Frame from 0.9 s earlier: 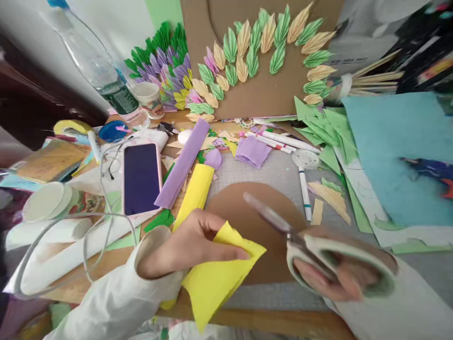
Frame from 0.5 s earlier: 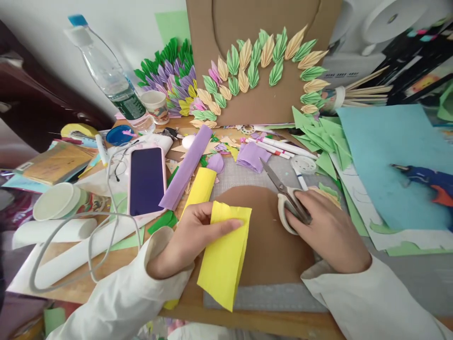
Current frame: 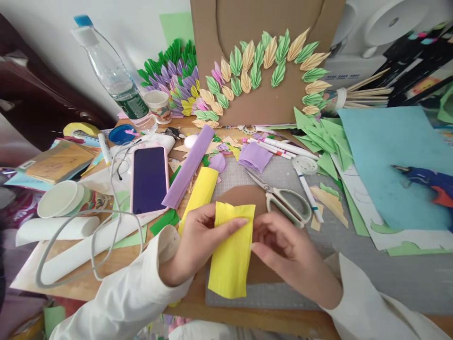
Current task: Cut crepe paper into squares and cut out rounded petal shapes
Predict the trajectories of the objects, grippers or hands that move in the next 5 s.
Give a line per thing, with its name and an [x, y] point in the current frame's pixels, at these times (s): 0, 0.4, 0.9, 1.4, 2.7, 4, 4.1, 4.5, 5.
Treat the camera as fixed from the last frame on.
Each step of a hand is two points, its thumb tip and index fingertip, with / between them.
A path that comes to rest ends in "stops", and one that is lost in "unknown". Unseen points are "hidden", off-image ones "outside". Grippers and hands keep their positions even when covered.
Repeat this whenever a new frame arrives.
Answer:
small yellow crepe paper piece: [231, 250] [253, 239] [256, 234] [266, 252] [257, 249] [256, 270] [257, 273] [260, 261] [259, 245]
left hand: [246, 220]/[235, 227] [253, 232]/[252, 234] [253, 227]/[253, 225] [245, 223]/[251, 229] [258, 236]/[243, 230] [257, 245]/[260, 259] [256, 246]/[260, 263] [260, 241]/[250, 261] [253, 231]/[242, 259]
right hand: [253, 238]/[252, 229] [260, 229]/[257, 230] [261, 229]/[254, 228] [281, 230]/[270, 235] [276, 235]/[270, 252] [261, 247]/[269, 255] [262, 246]/[277, 260] [268, 238]/[284, 255] [265, 238]/[270, 260]

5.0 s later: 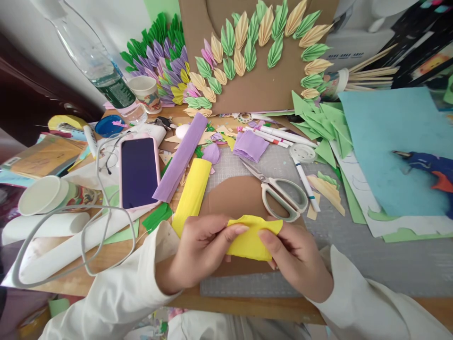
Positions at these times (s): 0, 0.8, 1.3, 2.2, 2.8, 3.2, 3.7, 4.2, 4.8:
small yellow crepe paper piece: [252, 237] [245, 318] outside [270, 296] [260, 246] [254, 247] [248, 223] [247, 224] [235, 230]
left hand: [245, 223]/[234, 252] [221, 285]/[220, 332] outside [237, 262]/[228, 292] [186, 199]/[202, 226] [250, 229]/[248, 242] [246, 215]/[248, 233] [243, 215]/[246, 231] [236, 215]/[237, 199]
right hand: [258, 230]/[263, 252] [266, 302]/[246, 290] outside/[264, 316] [355, 255]/[306, 250] [275, 238]/[295, 268] [270, 239]/[279, 268] [250, 243]/[242, 259] [245, 237]/[238, 249] [249, 248]/[247, 248]

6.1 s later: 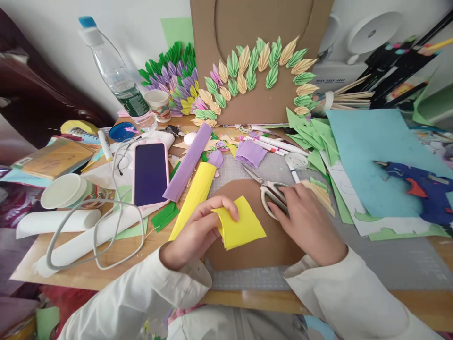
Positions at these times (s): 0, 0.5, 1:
white-handled scissors: [270, 192] [289, 221] [331, 286]
small yellow crepe paper piece: [241, 223] [236, 207] [241, 217]
left hand: [232, 218]/[235, 220] [228, 203]/[229, 202] [236, 217]/[232, 212]

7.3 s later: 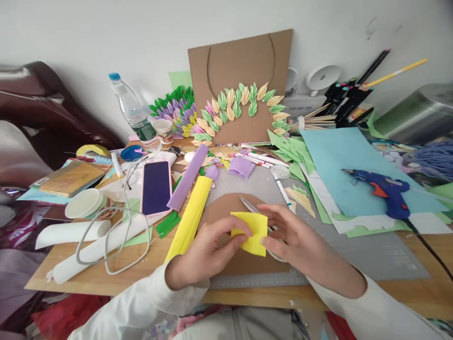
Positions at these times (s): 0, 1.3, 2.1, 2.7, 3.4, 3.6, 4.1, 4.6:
white-handled scissors: [259, 216] [259, 216] [259, 216] [259, 216] [259, 216] [269, 228] [293, 254] [236, 271]
small yellow crepe paper piece: [251, 232] [266, 175] stops
yellow crepe paper roll: [188, 219] [190, 221] [229, 241] [232, 264] [211, 245] [202, 234] [201, 189] [203, 194]
left hand: [245, 237]/[250, 238] [189, 221]/[191, 206] [235, 241]/[230, 224] [234, 284]/[240, 257] [211, 242]/[210, 225] [203, 222]/[202, 207] [199, 188]/[202, 176] [202, 194]/[203, 179]
right hand: [260, 233]/[256, 210] [289, 194]/[287, 183] [241, 265]/[235, 280] unknown

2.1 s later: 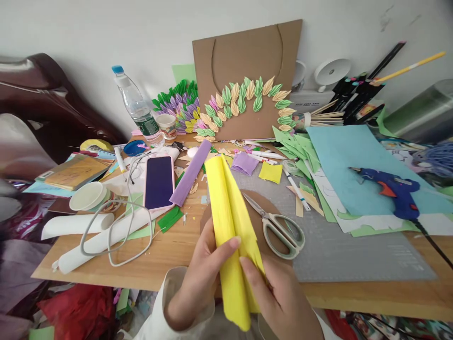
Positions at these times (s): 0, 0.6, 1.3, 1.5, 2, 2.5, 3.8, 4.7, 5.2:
white-handled scissors: [275, 226] [275, 226] [275, 226] [272, 224] [297, 251] [239, 266] [236, 248] [238, 246] [238, 244]
yellow crepe paper roll: [231, 236] [234, 259] [213, 240] [204, 229] [203, 185] [206, 190] [212, 195] [216, 201] [216, 202]
left hand: [238, 237]/[233, 220] [237, 278]/[243, 252] [213, 237]/[213, 221] [205, 217]/[205, 202] [201, 183]/[205, 172] [204, 189]/[206, 175] [213, 195]/[214, 179] [219, 200]/[220, 186] [220, 203]/[223, 188]

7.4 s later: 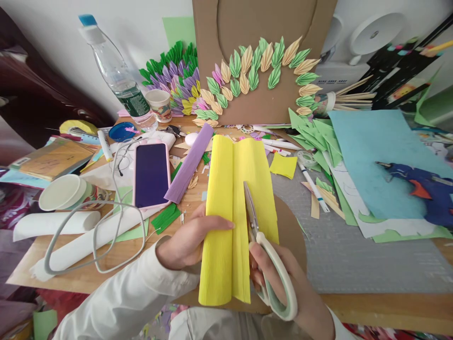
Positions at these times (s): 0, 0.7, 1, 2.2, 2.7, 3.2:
white-handled scissors: [263, 247] [343, 221] [328, 218] hidden hidden hidden
yellow crepe paper roll: [230, 217] [244, 232] [237, 236] [226, 247] [226, 249] [231, 252]
left hand: [237, 225]/[243, 208] [246, 241]/[255, 226] [237, 212]/[241, 201] [231, 214]/[236, 195] [231, 215]/[237, 195] [237, 220]/[241, 209]
right hand: [249, 242]/[256, 272] [295, 228]/[321, 245] [282, 230]/[315, 249] unknown

